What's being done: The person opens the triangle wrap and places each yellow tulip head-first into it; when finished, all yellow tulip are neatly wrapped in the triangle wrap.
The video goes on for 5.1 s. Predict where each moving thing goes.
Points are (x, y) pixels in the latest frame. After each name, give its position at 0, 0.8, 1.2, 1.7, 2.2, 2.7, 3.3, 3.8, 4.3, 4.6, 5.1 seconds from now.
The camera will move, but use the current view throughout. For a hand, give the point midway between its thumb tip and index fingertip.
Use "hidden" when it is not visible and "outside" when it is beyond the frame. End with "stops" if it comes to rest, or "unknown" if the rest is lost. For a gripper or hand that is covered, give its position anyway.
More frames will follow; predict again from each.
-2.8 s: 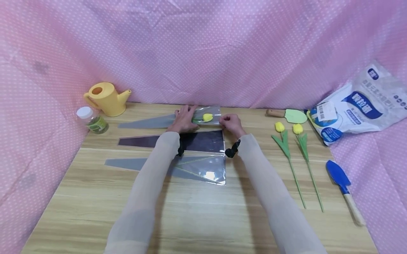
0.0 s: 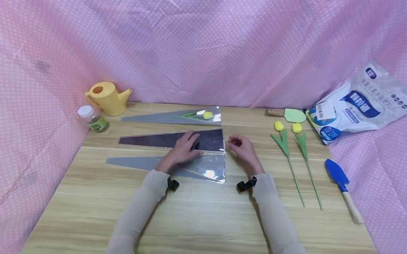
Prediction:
left hand: (199, 143) (203, 154) (203, 154) (203, 154) (205, 153) (213, 142) (214, 141) (212, 141) (208, 142) stops
right hand: (227, 142) (225, 144) (223, 142) (222, 142) (220, 139) (229, 130) (227, 128) (225, 127) (225, 130) (225, 132) (213, 128)

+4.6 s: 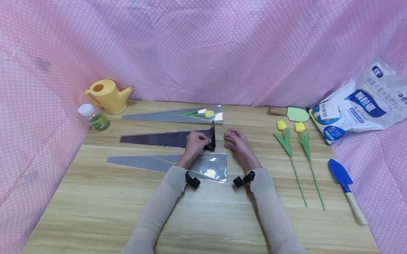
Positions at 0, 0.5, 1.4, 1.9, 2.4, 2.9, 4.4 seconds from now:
right hand: (227, 131) (215, 127) (218, 129) (217, 131) (217, 132) (218, 134) (222, 131)

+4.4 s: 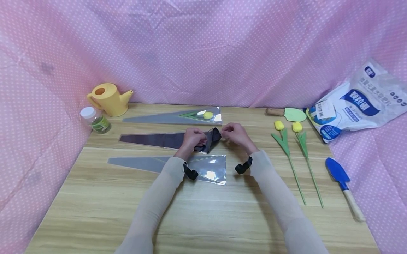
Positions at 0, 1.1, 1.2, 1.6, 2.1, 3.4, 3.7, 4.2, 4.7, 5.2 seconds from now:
yellow tulip: (287, 152) (287, 152) (287, 152) (287, 152) (287, 152) (283, 152) (281, 149) (279, 145) (279, 143) (280, 140)
right hand: (220, 132) (278, 135) (283, 137) (293, 149) (290, 162) (286, 167) (282, 163) (276, 159) (272, 154) (267, 150)

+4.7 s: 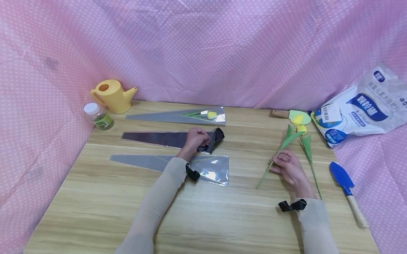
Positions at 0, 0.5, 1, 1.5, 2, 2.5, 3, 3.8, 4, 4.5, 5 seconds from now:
yellow tulip: (284, 145) (285, 143) (285, 142) (287, 139) (283, 135) (275, 132) (269, 131) (264, 130) (264, 130) (255, 129) (256, 129)
right hand: (276, 157) (271, 152) (267, 146) (267, 139) (261, 133) (253, 131) (248, 131) (243, 130) (242, 130) (236, 129) (246, 126)

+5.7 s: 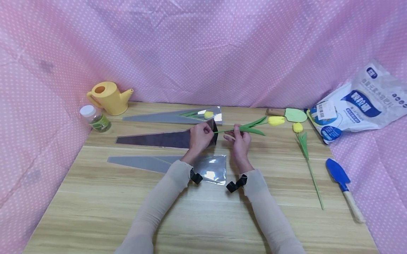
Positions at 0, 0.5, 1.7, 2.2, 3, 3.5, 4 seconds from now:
yellow tulip: (244, 128) (237, 129) (228, 130) (226, 130) (220, 133) stops
right hand: (234, 125) (232, 127) (226, 129) (232, 126) (229, 128) (225, 130) (231, 128)

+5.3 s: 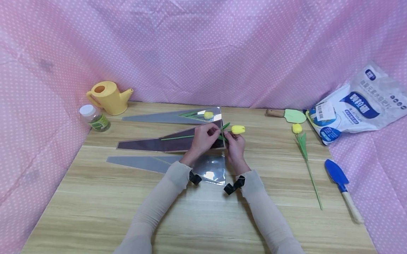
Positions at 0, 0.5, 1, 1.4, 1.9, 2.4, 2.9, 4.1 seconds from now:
yellow tulip: (212, 134) (211, 134) (213, 135) (214, 136) (211, 136) (209, 138) (205, 139) (195, 141)
left hand: (218, 130) (210, 132) (205, 138) (205, 137) (203, 136) (205, 137) stops
right hand: (225, 131) (228, 130) (230, 131) (233, 131) (244, 128) (242, 130) (238, 133) (230, 134)

